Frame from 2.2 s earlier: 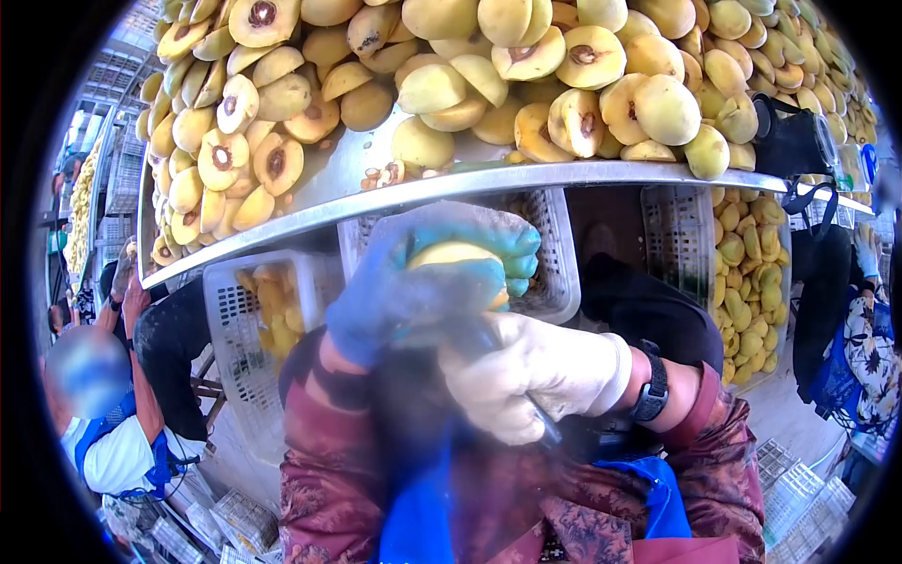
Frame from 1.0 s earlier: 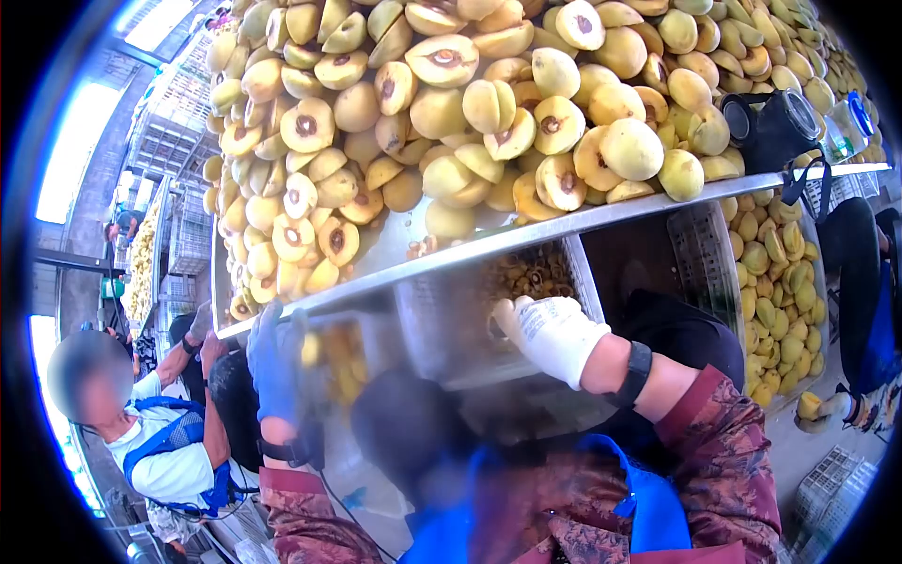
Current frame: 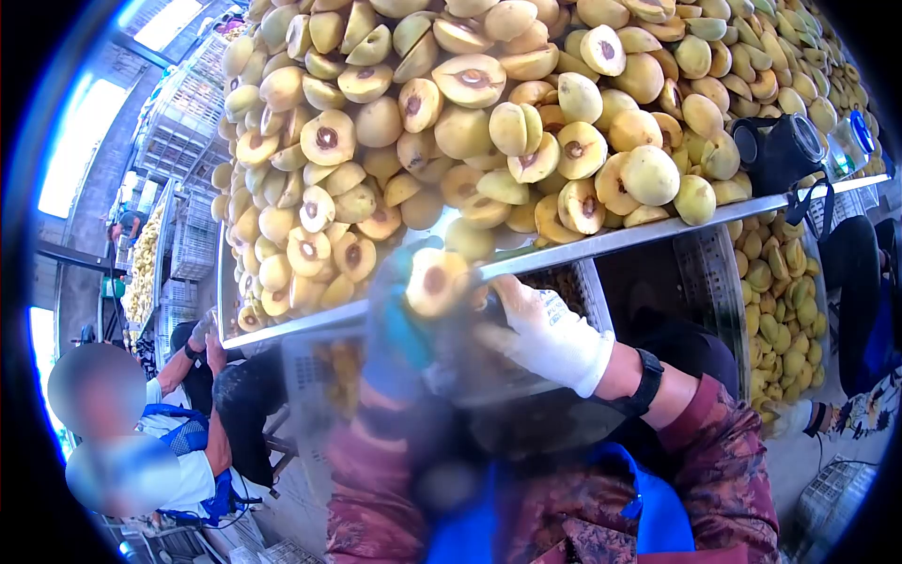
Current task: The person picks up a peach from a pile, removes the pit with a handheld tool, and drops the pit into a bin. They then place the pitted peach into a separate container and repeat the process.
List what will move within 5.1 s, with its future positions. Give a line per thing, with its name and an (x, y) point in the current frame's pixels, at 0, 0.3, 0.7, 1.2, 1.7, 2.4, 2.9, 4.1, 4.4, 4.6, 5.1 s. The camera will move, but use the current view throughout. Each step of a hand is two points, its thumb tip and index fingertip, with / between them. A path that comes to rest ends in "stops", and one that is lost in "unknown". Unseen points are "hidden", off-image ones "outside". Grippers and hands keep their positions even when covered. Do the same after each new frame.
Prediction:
black-handled pitting tool: (479, 300) (484, 308) (474, 311) (464, 319) (465, 319) (473, 326) (498, 337) (494, 371) (496, 378) (499, 382) (482, 370)
yellow peach half: (437, 282) (457, 292) (457, 297) (448, 302) (456, 302) (463, 304) (483, 310) (473, 312) (468, 316) (475, 323) (476, 322)
left hand: (394, 263)/(429, 246) (423, 273)/(453, 246) (417, 276)/(455, 258) (456, 291)/(435, 264) (456, 301)/(447, 266) (450, 286)/(456, 264) (487, 279)/(496, 262) (501, 315)/(496, 294) (495, 326)/(495, 302) (495, 335)/(500, 302) (464, 305)/(472, 283)
right hand: (479, 334)/(487, 291) (478, 326)/(489, 290) (466, 325)/(472, 304) (464, 329)/(470, 312) (465, 341)/(472, 311) (466, 359)/(465, 344) (482, 376)/(487, 370) (475, 389)/(487, 388) (471, 393)/(484, 395) (482, 402)/(487, 401) (463, 405)/(468, 384)

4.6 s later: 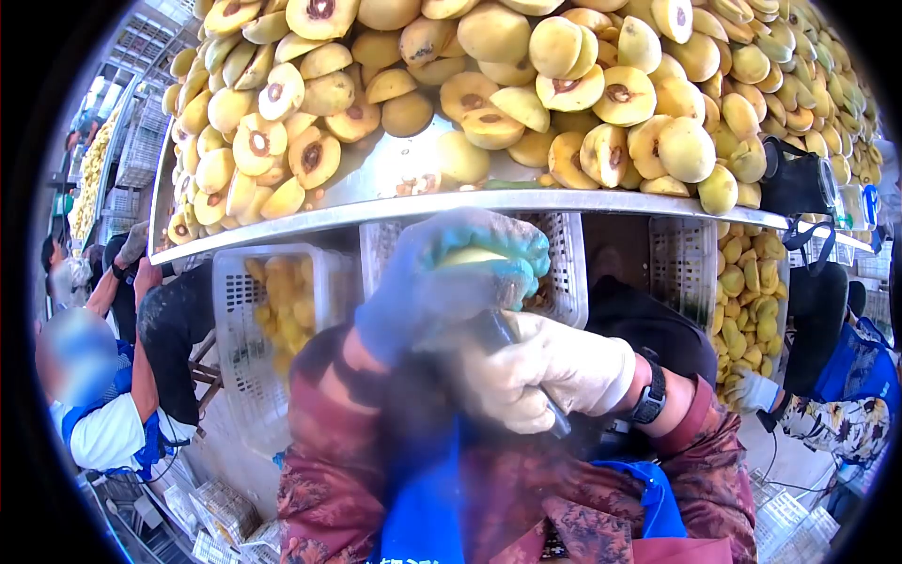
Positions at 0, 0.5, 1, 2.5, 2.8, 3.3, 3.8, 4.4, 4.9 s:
black-handled pitting tool: (510, 350) (479, 327) (469, 299) hidden hidden hidden (489, 254) (460, 260) (459, 289)
yellow peach half: (474, 262) (485, 264) (314, 286) hidden hidden hidden hidden hidden hidden
yellow peach half: (461, 158) (461, 158) (461, 158) (421, 199) (440, 216) (411, 195) (415, 204) (444, 226) (447, 240)
left hand: (504, 284)/(510, 242) (478, 238)/(489, 209) (296, 243)/(303, 226) (466, 203)/(433, 153) (479, 225)/(447, 167) (411, 168)/(412, 144) (358, 158)/(415, 145) (384, 187)/(452, 163) (423, 215)/(443, 184)
right hand: (489, 376)/(488, 373) (452, 373)/(454, 342) (478, 312)/(483, 289) (515, 259)/(523, 234) (534, 253)/(536, 239) (519, 276)/(519, 257) (476, 283)/(479, 237) (455, 284)/(474, 257) (452, 322)/(449, 292)

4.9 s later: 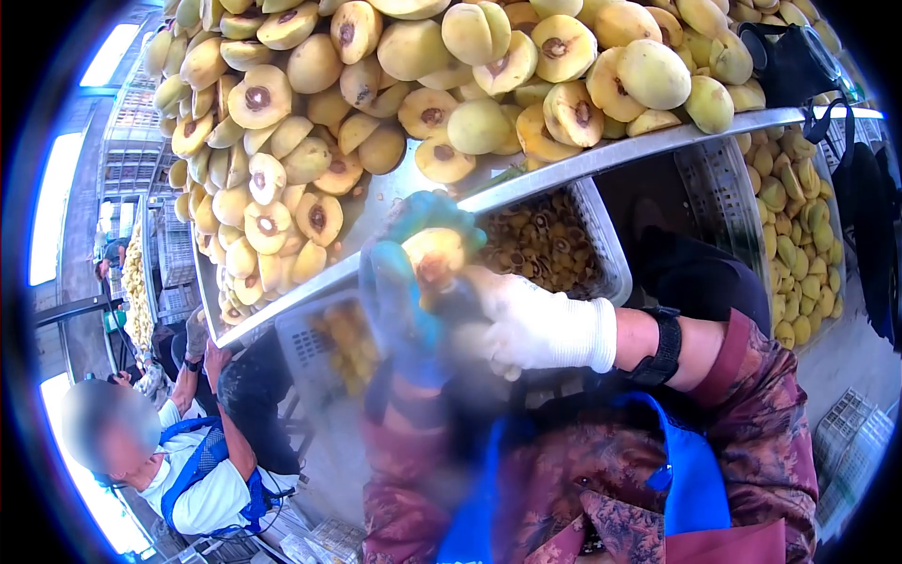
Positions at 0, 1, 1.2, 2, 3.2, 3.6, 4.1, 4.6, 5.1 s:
black-handled pitting tool: (459, 302) (491, 338) (466, 322) hidden (477, 254) (473, 273) (476, 227) (474, 257) (474, 281)
yellow peach half: (433, 262) (452, 275) (439, 260) hidden hidden hidden hidden hidden hidden
yellow peach half: (444, 158) (444, 158) (444, 158) (432, 163) (420, 244) (441, 257) (436, 216) (424, 241) (425, 254)
left hand: (389, 255)/(416, 211) (351, 253)/(460, 208) (360, 235)/(437, 193) (432, 171)/(386, 137) (319, 223)/(397, 175) (423, 243)/(421, 213) (379, 229)/(376, 170) (350, 241)/(394, 197) (375, 232)/(389, 199)
right hand: (457, 336)/(456, 306) (477, 383)/(493, 377) (459, 367)/(462, 351) (518, 300)/(512, 292) (455, 296)/(472, 238) (477, 291)/(468, 268) (442, 249)/(441, 243) (464, 286)/(475, 243) (476, 307)/(483, 274)

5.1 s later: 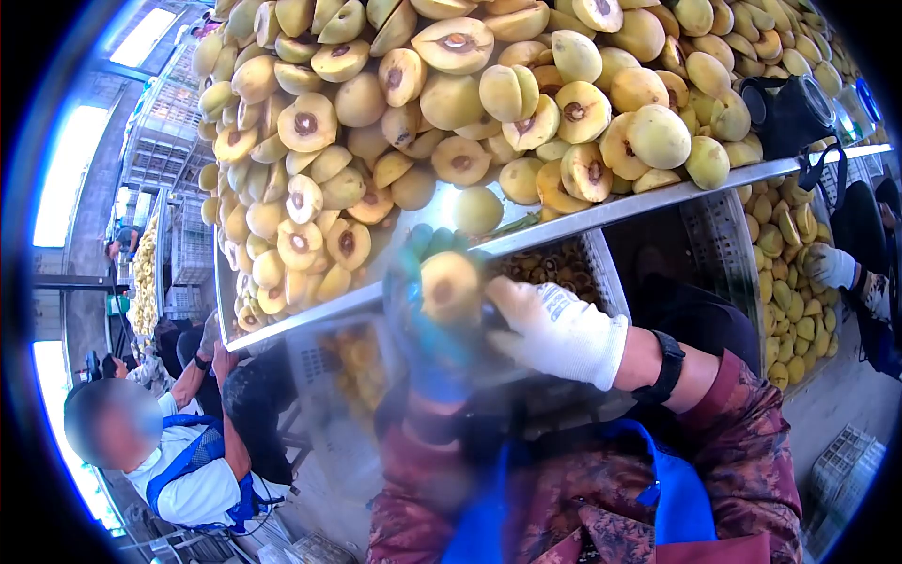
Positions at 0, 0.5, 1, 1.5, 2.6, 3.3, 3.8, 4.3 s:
black-handled pitting tool: (490, 313) (488, 309) (480, 315) (477, 331) (525, 381) hidden hidden hidden
yellow peach half: (450, 286) (460, 290) (463, 294) (467, 304) (486, 317) (342, 328) hidden hidden
left hand: (411, 263)/(423, 236) (448, 279)/(448, 242) (436, 288)/(438, 250) (444, 293)/(435, 255) (492, 314)/(501, 281) (309, 326)/(326, 289) (489, 221)/(451, 180) (474, 215)/(456, 171)
right hand: (491, 336)/(499, 308) (487, 331)/(492, 302) (480, 335)/(481, 312) (475, 364)/(477, 345) (498, 403)/(526, 407) (513, 347)/(509, 336) (534, 327)/(531, 317) (512, 330)/(506, 287)

